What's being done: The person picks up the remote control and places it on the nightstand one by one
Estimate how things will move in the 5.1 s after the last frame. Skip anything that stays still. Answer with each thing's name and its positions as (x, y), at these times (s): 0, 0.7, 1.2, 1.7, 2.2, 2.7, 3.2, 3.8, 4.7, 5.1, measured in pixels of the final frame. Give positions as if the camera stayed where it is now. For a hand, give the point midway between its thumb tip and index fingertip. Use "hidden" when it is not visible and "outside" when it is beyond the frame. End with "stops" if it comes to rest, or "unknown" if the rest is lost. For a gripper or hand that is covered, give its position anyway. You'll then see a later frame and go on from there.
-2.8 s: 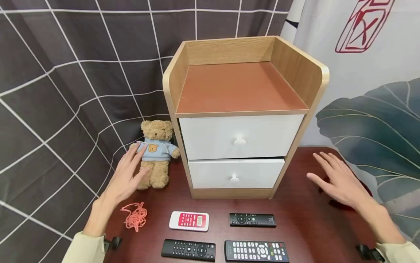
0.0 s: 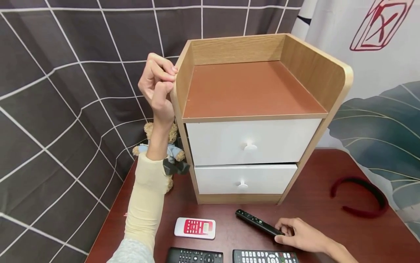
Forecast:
slim black remote control: (260, 224) (272, 217) (332, 153) (320, 128) (308, 104) (302, 96) (298, 92) stops
right hand: (281, 238) (303, 232) (366, 176) unknown

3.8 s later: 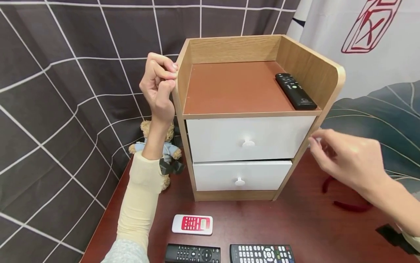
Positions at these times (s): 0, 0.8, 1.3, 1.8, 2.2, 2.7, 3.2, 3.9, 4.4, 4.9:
large black remote with white and colored buttons: (262, 254) (262, 254) (262, 254) (261, 251) (260, 248) (255, 246) (256, 233) (272, 199) (300, 159) (296, 110)
right hand: (318, 142) (290, 234) (287, 255) unknown

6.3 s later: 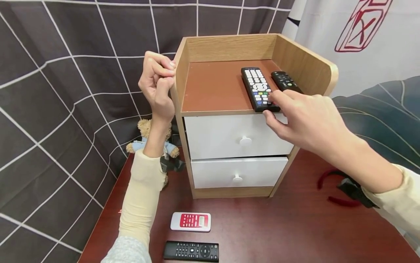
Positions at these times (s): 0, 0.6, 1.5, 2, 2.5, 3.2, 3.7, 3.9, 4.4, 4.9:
black remote with small dark buttons: (191, 251) (191, 251) (191, 251) (191, 251) (191, 251) (192, 247) (196, 245) (197, 246) (202, 252) (211, 243)
right hand: (276, 106) (273, 103) (248, 182) (233, 214) (217, 237) (210, 251) (216, 257) (219, 260) (227, 261) (237, 256)

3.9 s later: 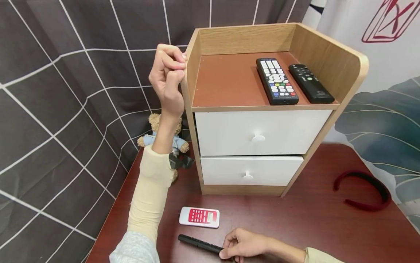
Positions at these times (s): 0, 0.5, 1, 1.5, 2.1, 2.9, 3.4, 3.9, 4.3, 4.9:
black remote with small dark buttons: (205, 245) (210, 252) (220, 245) (237, 216) (275, 135) (257, 99) (239, 96) (239, 95) (242, 88) (242, 84)
right hand: (227, 260) (235, 262) (246, 258) (266, 229) (314, 149) (279, 110) (251, 110) (255, 116) (253, 106) (251, 100)

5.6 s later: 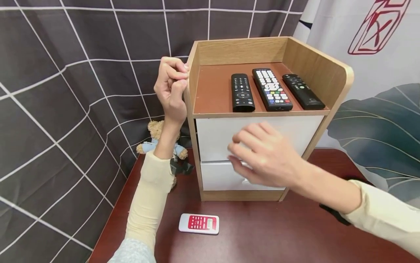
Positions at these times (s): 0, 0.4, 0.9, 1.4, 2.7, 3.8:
white and red remote control: (199, 224) (199, 224) (199, 224) (198, 220) (206, 227) (248, 145)
right hand: (234, 151) (228, 184) (215, 221) (211, 227) (218, 236) (272, 150)

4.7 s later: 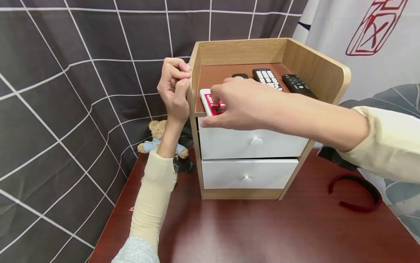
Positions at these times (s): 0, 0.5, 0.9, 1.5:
white and red remote control: (213, 104) (211, 104) (211, 97) (215, 95)
right hand: (214, 117) (217, 119) (218, 110) (215, 84)

